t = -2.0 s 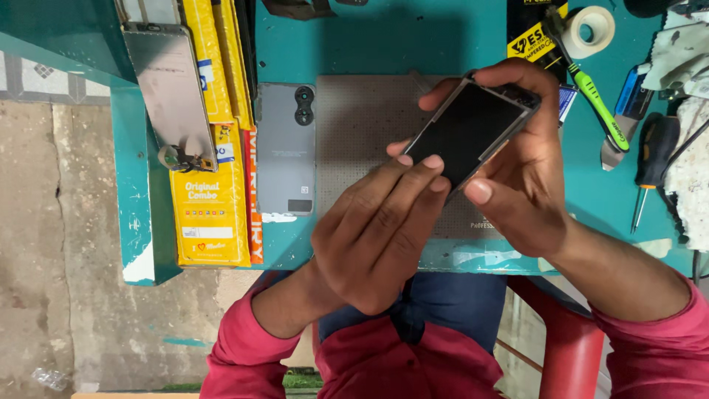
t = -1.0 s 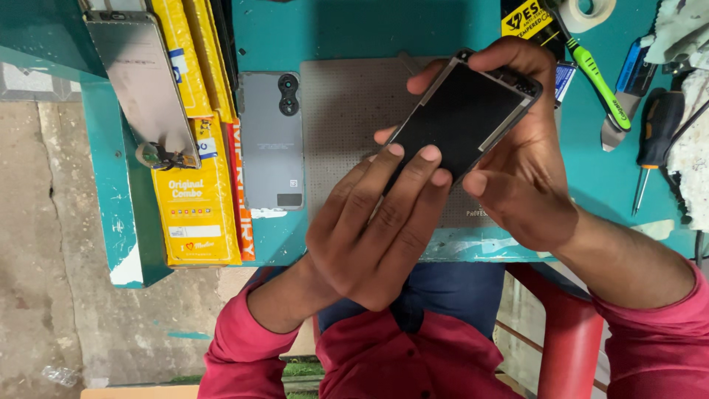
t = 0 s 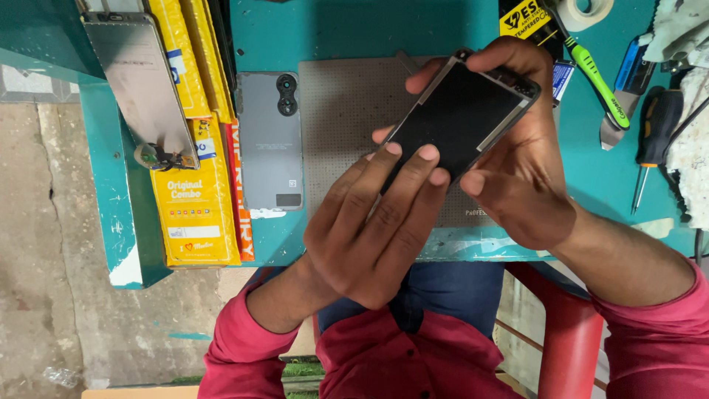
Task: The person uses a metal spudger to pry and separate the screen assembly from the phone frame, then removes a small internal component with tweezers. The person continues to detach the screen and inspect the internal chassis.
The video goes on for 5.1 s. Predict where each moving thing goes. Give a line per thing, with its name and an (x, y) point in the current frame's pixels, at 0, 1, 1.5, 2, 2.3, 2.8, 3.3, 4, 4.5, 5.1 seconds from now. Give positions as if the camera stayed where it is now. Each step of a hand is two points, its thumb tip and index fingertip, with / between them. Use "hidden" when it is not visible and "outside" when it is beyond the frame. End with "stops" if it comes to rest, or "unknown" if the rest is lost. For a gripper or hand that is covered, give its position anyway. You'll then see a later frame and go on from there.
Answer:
phone frame chassis: (455, 126) (399, 126) (349, 160) (379, 192) (382, 196) (386, 198) (387, 199) (386, 200) (387, 204) (388, 198)
green-handled brush: (589, 70) (589, 70) hidden hidden hidden hidden hidden (432, 157) (424, 154) (420, 147)
left hand: (427, 188)/(436, 165) (371, 147)/(388, 134) (332, 142)/(359, 113) (344, 155)/(411, 171) (332, 158)/(406, 159) (337, 163)/(411, 161) (339, 163)/(412, 169) (346, 166)/(409, 143) (349, 171)/(416, 170) (352, 161)/(416, 175)
right hand: (458, 181)/(479, 58) (470, 103)/(424, 113) (487, 40)/(480, 54) (490, 98)/(494, 83) (588, 53)/(590, 50) (602, 49)/(605, 56) (642, 50)/(629, 47) (430, 165)/(431, 136) (424, 154)/(422, 132) (418, 147)/(411, 134)

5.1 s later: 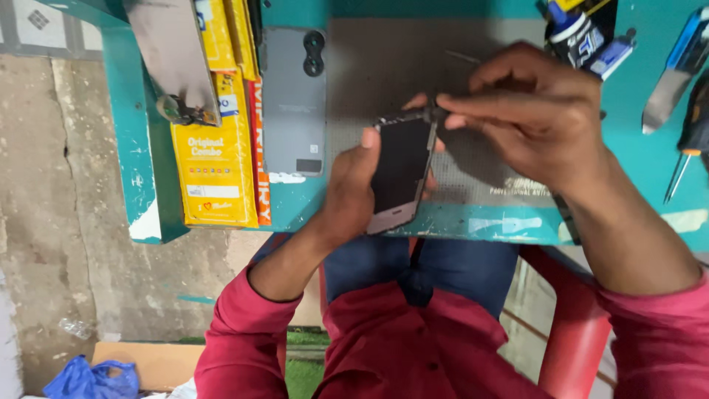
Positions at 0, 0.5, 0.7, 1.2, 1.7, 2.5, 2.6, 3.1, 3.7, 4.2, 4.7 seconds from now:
phone frame chassis: (400, 171) (387, 174) (391, 173) (394, 176) (405, 180) (393, 172) (392, 174) (386, 166) (408, 47) (516, 5) (530, 13)
green-handled brush: (445, 112) (509, 80) (440, 117) (425, 122) (440, 125) (468, 109) (449, 120) (512, 106) (520, 154) (574, 122) (564, 139)
left hand: (365, 127)/(431, 148) (338, 134)/(402, 104) (345, 133)/(407, 101) (355, 141)/(425, 130) (377, 142)/(429, 164) (346, 139)/(407, 107) (346, 139)/(410, 107) (331, 132)/(398, 100) (278, 17)/outside (413, 87)/(472, 40) (410, 96)/(465, 52)
right hand: (439, 116)/(434, 99) (521, 73)/(523, 59) (456, 133)/(469, 98) (448, 119)/(455, 110) (413, 131)/(418, 128) (490, 106)/(489, 103) (479, 119)/(474, 111) (469, 106)/(465, 98) (470, 153)/(489, 125) (548, 107)/(534, 108) (544, 129)/(535, 134)

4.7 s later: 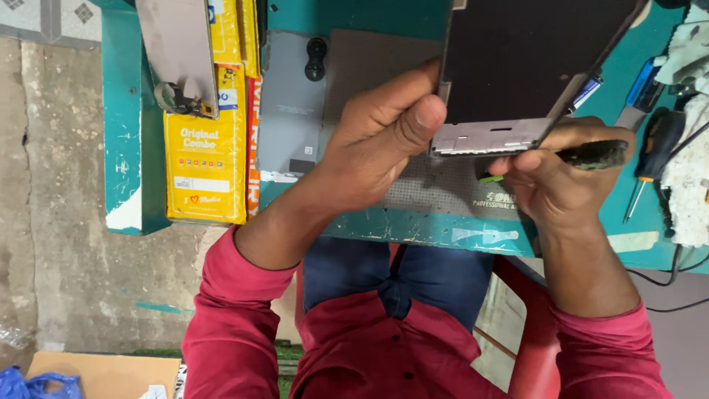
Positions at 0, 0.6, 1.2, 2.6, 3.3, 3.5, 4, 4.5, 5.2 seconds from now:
phone frame chassis: (526, 55) (536, 74) (536, 81) (502, 78) (341, 42) (368, 71) (384, 96) (399, 118) (402, 123)
green-handled brush: (559, 161) (557, 171) (560, 172) (566, 160) (446, 210) stops
metal tweezers: hidden hidden hidden hidden (489, 88) (517, 99) (617, 143) (631, 151) (636, 164)
left hand: (426, 115)/(471, 83) (434, 122)/(480, 87) (439, 129)/(479, 95) (459, 130)/(462, 69) (406, 89)/(419, 80) (436, 110)/(429, 104) (454, 117)/(460, 105) (432, 142)/(444, 111) (455, 154)/(464, 110)
right hand: (533, 156)/(525, 160) (530, 176)/(535, 174) (535, 177)/(546, 169) (587, 144)/(574, 142) (493, 102)/(494, 81) (524, 88)/(534, 85) (588, 135)/(633, 122) (554, 137)/(655, 131) (549, 135)/(631, 146)

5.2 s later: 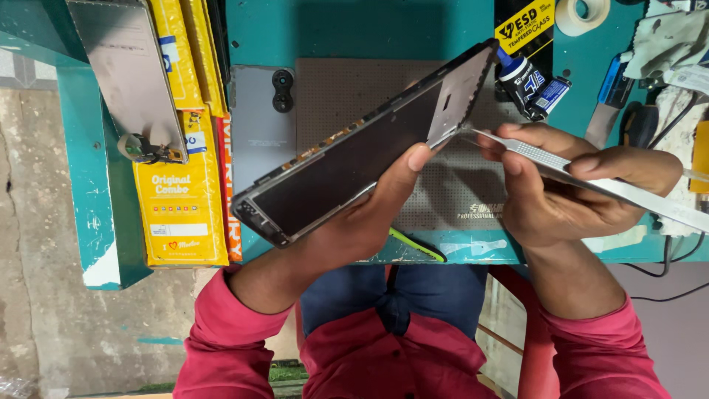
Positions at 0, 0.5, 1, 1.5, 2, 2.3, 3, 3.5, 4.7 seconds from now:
phone frame chassis: (366, 146) (357, 142) (352, 143) (365, 165) (343, 149) (354, 128) (349, 102) (342, 104) (323, 124)
metal tweezers: (593, 180) (591, 184) (592, 183) (594, 213) (520, 157) (510, 110) (535, 98) (545, 135) (546, 130)
left hand: (422, 173)/(424, 130) (403, 164)/(417, 135) (416, 172)/(421, 140) (406, 171)/(414, 145) (386, 162)/(393, 141) (387, 145)/(394, 139) (389, 121)/(401, 106) (383, 131)/(394, 101) (376, 132)/(385, 113)
right hand: (512, 147)/(592, 153) (512, 152)/(588, 152) (512, 149)/(592, 149) (502, 169)/(569, 179) (437, 145)/(469, 134) (433, 133)/(448, 123) (440, 109)/(461, 96) (443, 113)/(470, 101) (439, 128)/(464, 113)

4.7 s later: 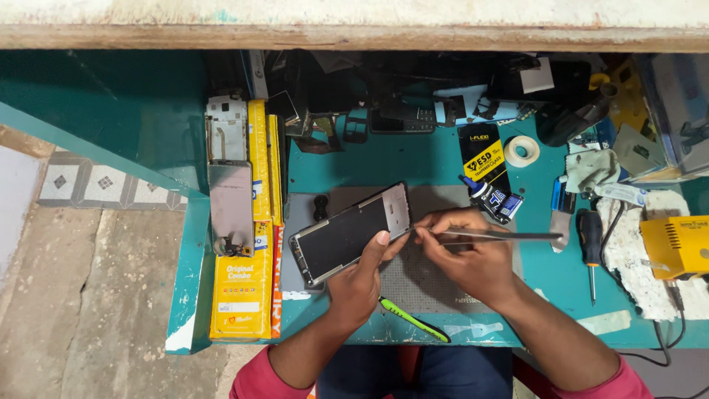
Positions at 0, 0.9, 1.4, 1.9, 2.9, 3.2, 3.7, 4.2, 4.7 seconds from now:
phone frame chassis: (350, 235) (354, 231) (344, 231) (341, 229) (345, 240) (347, 240) (344, 234) (365, 233) (370, 236)
metal tweezers: (490, 235) (512, 221) (500, 225) (497, 222) (483, 229) (486, 241) (478, 208) (504, 184) (467, 191)
glue tube with blue cap: (494, 199) (494, 199) (494, 199) (494, 199) (494, 199) (494, 199) (494, 199) (489, 220) (480, 221)
left hand: (384, 239)/(389, 228) (387, 248)/(398, 228) (382, 252)/(388, 230) (377, 254)/(386, 238) (382, 252)/(385, 241) (382, 253)/(380, 238) (376, 259)/(386, 241) (396, 246)/(399, 238) (398, 253)/(400, 245)
right hand: (425, 236)/(438, 226) (439, 228)/(462, 216) (428, 227)/(451, 218) (429, 227)/(451, 218) (428, 226)/(452, 222) (423, 227)/(449, 223) (429, 228)/(448, 208) (502, 226)/(517, 219) (490, 232)/(499, 212)

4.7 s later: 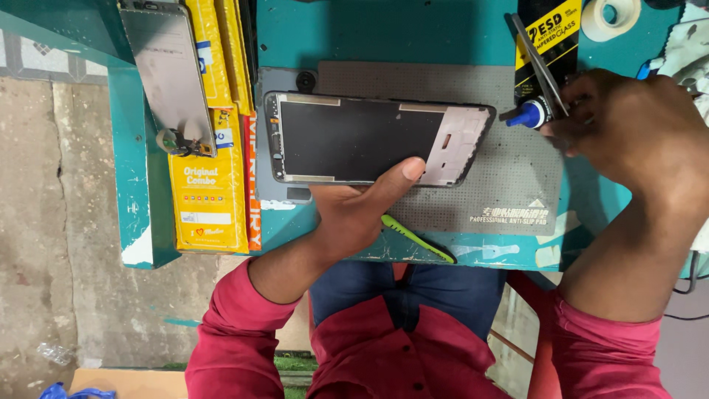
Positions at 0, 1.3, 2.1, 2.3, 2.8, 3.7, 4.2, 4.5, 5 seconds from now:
phone frame chassis: (377, 140) (423, 132) (538, 80) (546, 82) (541, 82) (482, 79) (449, 98) (451, 100) (451, 104)
metal tweezers: (539, 64) (535, 100) stops
glue tube with blue cap: (539, 111) (577, 54) stops
left hand: (417, 169)/(421, 154) (436, 185)/(441, 172) (426, 155)/(441, 126) (426, 156)/(446, 128) (426, 160)/(446, 129) (466, 206)/(470, 172) (431, 160)/(395, 95) (422, 167)/(391, 106) (414, 170)/(385, 118)
right hand: (551, 129)/(574, 100) (582, 109)/(603, 134) (545, 114)/(546, 135) (553, 118)/(551, 132) (555, 114)/(545, 119) (494, 158)/(456, 92) (527, 110)/(450, 92) (522, 116)/(448, 100) (519, 123)/(458, 108)

